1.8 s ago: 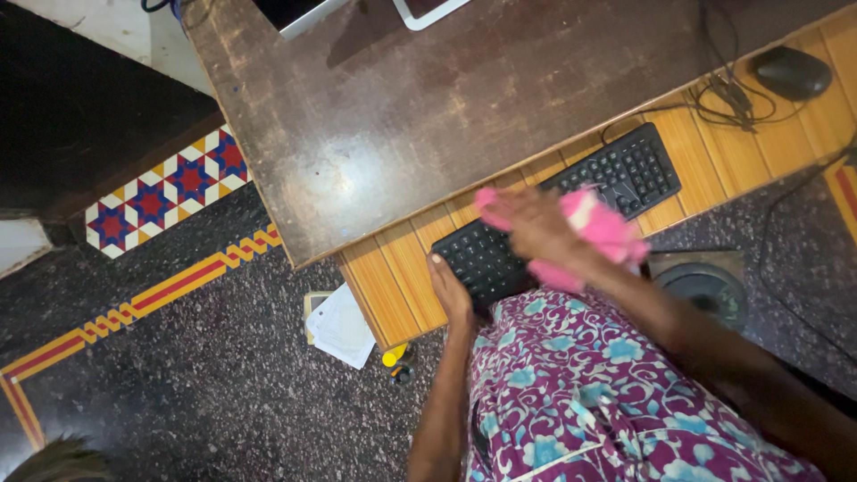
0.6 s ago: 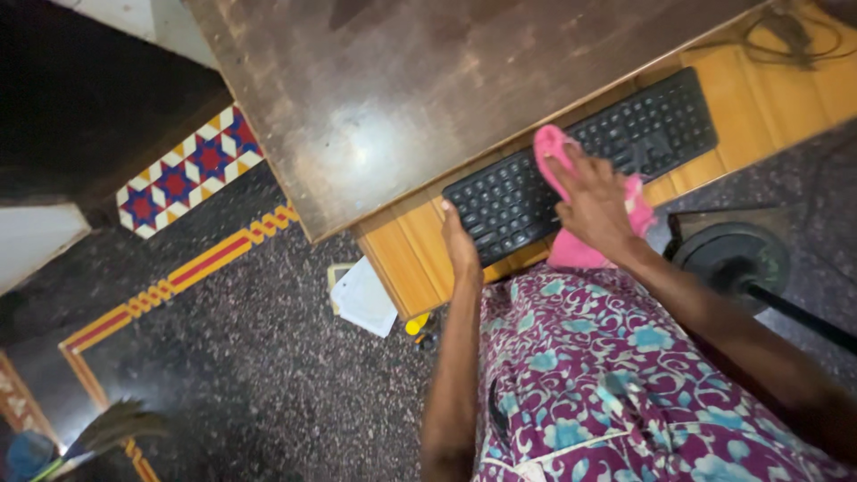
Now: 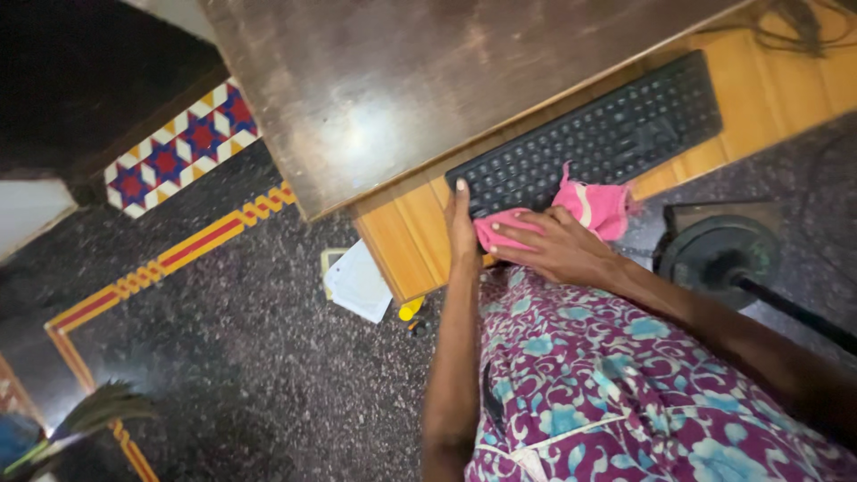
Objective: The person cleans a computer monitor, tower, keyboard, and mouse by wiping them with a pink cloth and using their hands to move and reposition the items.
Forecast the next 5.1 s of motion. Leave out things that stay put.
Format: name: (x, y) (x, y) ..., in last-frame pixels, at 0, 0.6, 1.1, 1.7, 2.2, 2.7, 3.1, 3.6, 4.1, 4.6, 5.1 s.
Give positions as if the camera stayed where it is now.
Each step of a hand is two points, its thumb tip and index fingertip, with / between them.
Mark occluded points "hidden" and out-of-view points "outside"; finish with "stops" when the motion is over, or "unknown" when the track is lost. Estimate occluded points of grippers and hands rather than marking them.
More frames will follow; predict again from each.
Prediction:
black keyboard: (584, 151) (594, 145) (589, 166) outside outside outside outside outside (546, 72) (539, 106) (536, 112)
pink cloth: (569, 214) (683, 194) (729, 159) (646, 174) (670, 125) (613, 113) (566, 149) (503, 196) (597, 188) (744, 119) (748, 163)
left hand: (447, 187)/(466, 180) (460, 186)/(481, 179) (444, 223)/(462, 212) (429, 133)/(456, 106) (403, 81)/(434, 56) (384, 73)/(415, 47) (362, 95)/(395, 76) (352, 136)/(378, 114) (370, 183)/(392, 164) (387, 188)/(405, 174) (393, 193)/(411, 175)
right hand: (532, 261)/(495, 242) (672, 182)/(657, 149) (772, 121)/(812, 98) (608, 147)/(606, 114) (635, 109)/(671, 65) (532, 86)/(535, 57) (439, 161)/(423, 140) (432, 225)/(410, 215) (541, 213)/(507, 200) (727, 129)/(726, 97) (770, 155)/(784, 102)

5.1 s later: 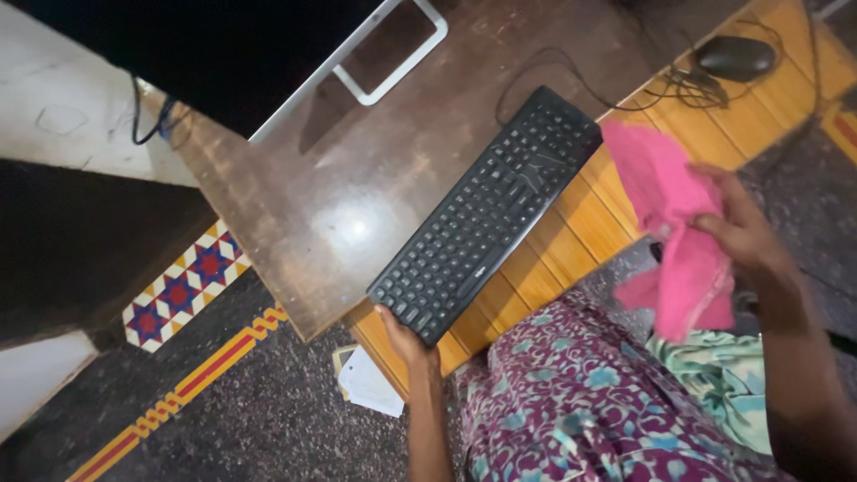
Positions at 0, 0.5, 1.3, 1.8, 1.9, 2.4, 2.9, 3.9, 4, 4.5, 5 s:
black keyboard: (486, 214) (476, 212) (486, 203) (481, 197) (482, 197) (476, 205) (478, 207) (473, 211) stops
pink cloth: (674, 228) (536, 161) (444, 271) (443, 276) (447, 285) (495, 242) (525, 231) (587, 163) (591, 159) (576, 162) (565, 165)
left hand: (375, 309)/(390, 288) (372, 301)/(387, 278) (375, 307)/(395, 276) (363, 314)/(382, 274) (361, 315)/(383, 275) (372, 285)/(372, 267) (370, 291)/(368, 272) stops
right hand: (687, 220)/(684, 174) (507, 191)/(503, 140) (425, 294)/(403, 259) (422, 313)/(374, 294) (433, 323)/(386, 311) (451, 273)/(428, 232) (473, 241)/(429, 214) (544, 125)/(522, 97) (549, 117)/(527, 89) (523, 136)/(491, 124) (517, 144)/(484, 129)

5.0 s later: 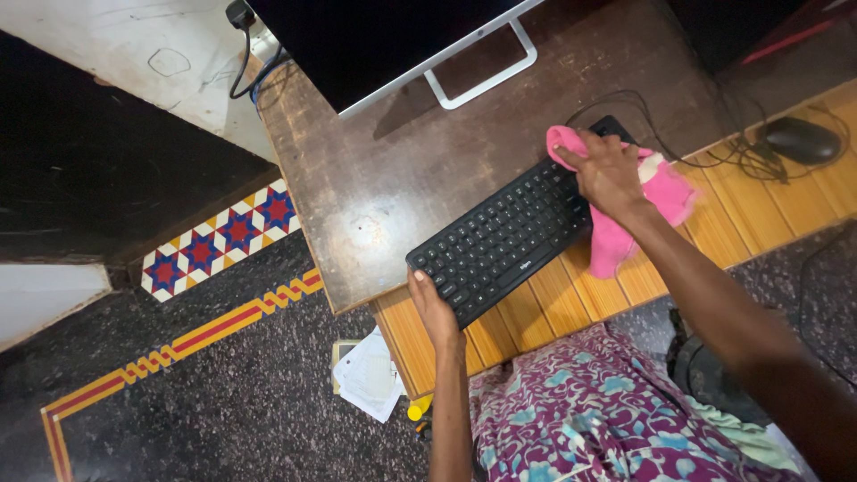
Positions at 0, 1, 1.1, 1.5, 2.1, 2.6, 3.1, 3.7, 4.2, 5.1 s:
black keyboard: (530, 221) (531, 217) (530, 217) (535, 212) (536, 210) (541, 209) (533, 217) (526, 216) (578, 275) (543, 255)
pink cloth: (627, 201) (634, 245) (634, 254) (549, 285) (573, 283) (514, 263) (612, 207) (635, 208) (692, 298) (649, 297)
left hand: (416, 272)/(413, 258) (413, 271)/(412, 254) (411, 271)/(411, 254) (414, 273)/(414, 257) (418, 275)/(418, 257) (416, 280)/(430, 258) (424, 279)/(422, 264) (415, 277)/(420, 260) (444, 311)/(449, 296) (446, 291)/(430, 285)
right hand: (585, 172)/(557, 152) (605, 195)/(589, 180) (602, 212)/(586, 192) (512, 287)/(472, 261) (554, 278)/(531, 243) (469, 285)/(418, 267) (577, 174)/(550, 148) (636, 153)/(645, 120) (719, 250)/(725, 223) (678, 246)/(689, 221)

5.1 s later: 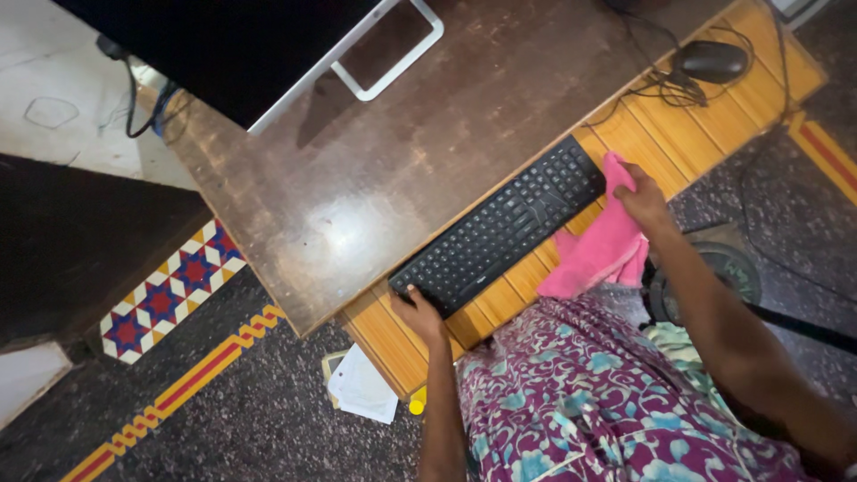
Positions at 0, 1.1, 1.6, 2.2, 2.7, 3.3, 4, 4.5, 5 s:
pink cloth: (603, 245) (736, 122) (700, 182) (704, 164) (741, 152) (731, 143) (745, 77) (734, 109) (728, 133)
black computer mouse: (711, 62) (722, 55) (683, 113) (660, 114) (683, 128) (630, 65) (590, 70) (557, 99) (528, 112)
black cable with metal plug: (674, 88) (674, 88) (628, 126) (631, 112) (654, 113) (640, 0) outside (595, 15) (571, 40)
left hand: (408, 287)/(391, 285) (607, 192)/(605, 171) (681, 150)/(639, 126) (671, 147)/(652, 110) (683, 146)/(640, 128) (599, 86)/(622, 77) (568, 84)/(584, 74) (537, 112)/(551, 104) (507, 130)/(515, 119)
right hand: (618, 190)/(623, 163) (713, 74)/(718, 33) (688, 157)/(680, 123) (681, 156)/(669, 132) (747, 107)/(750, 71) (680, 138)/(676, 109) (682, 38)/(699, 4) (745, 38)/(772, 15) (670, 153)/(635, 143)

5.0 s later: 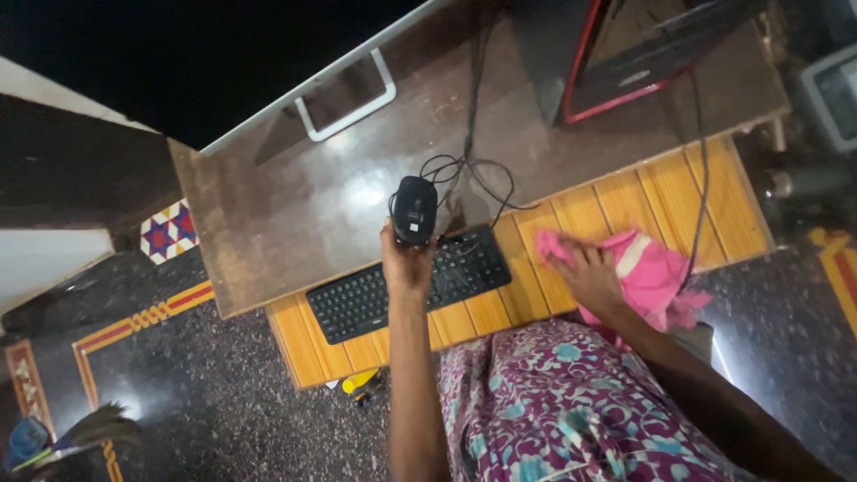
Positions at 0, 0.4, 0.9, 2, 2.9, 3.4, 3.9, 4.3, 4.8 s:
pink cloth: (632, 274) (611, 239) (536, 252) (481, 274) (428, 243) (424, 235) (429, 275) (421, 268) (431, 255)
black computer mouse: (415, 210) (399, 210) (400, 219) (392, 227) (407, 192) (410, 221) (381, 208) (395, 203) (394, 234)
black cable with metal plug: (442, 171) (426, 174) (377, 205) (343, 221) stops
left hand: (384, 224)/(402, 212) (368, 222)/(387, 209) (418, 232)/(394, 217) (415, 242)/(381, 219) (403, 198)/(412, 178) (398, 197)/(422, 191) (378, 197)/(398, 177) (388, 192)/(417, 186) (393, 206)/(396, 183)
right hand: (577, 271)/(546, 250) (565, 193)/(555, 167) (524, 198)/(507, 173) (466, 228)/(455, 206) (420, 246)/(378, 235) (407, 207)/(378, 185) (431, 243)/(403, 228) (419, 259)/(387, 243) (412, 202)/(397, 173)

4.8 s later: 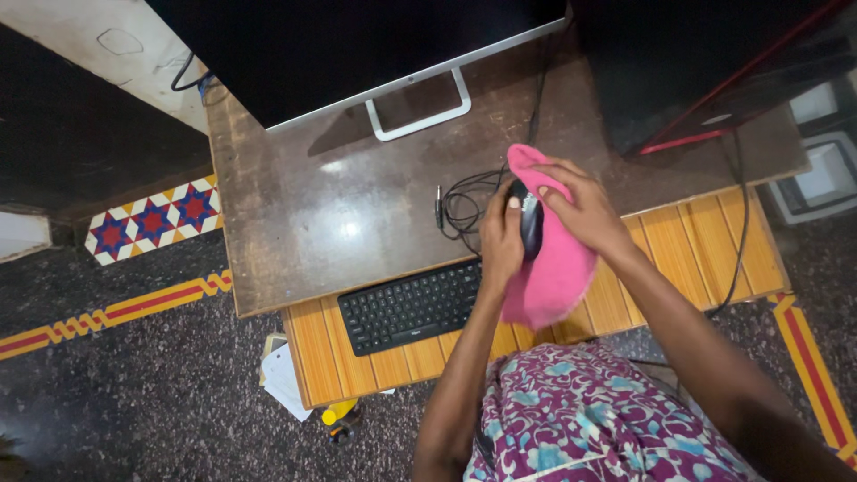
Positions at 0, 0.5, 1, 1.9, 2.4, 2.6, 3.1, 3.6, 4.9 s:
pink cloth: (554, 248) (577, 245) (573, 244) (628, 331) (608, 316) (609, 311) (626, 310) (587, 219) (641, 250)
black computer mouse: (528, 221) (530, 223) (538, 233) (642, 272) (637, 261) (640, 252) (644, 250) (644, 250) hidden
black cable with metal plug: (463, 208) (463, 208) (463, 208) (463, 208) (489, 210) (481, 214) (505, 211) (564, 243) (512, 249)
left hand: (512, 198)/(509, 178) (509, 202)/(507, 190) (514, 201)/(534, 191) (621, 273)/(603, 246) (471, 237)/(447, 222) (458, 231)/(426, 217) (492, 236)/(460, 217) (555, 258)/(550, 247) (491, 255)/(496, 257)
right hand: (543, 193)/(530, 165) (549, 249)/(531, 217) (553, 220)/(538, 188) (670, 298)/(666, 280) (656, 276)/(660, 265) (659, 269)/(669, 257) (680, 266)/(697, 256) (561, 147)/(585, 132) (646, 205)/(641, 199)

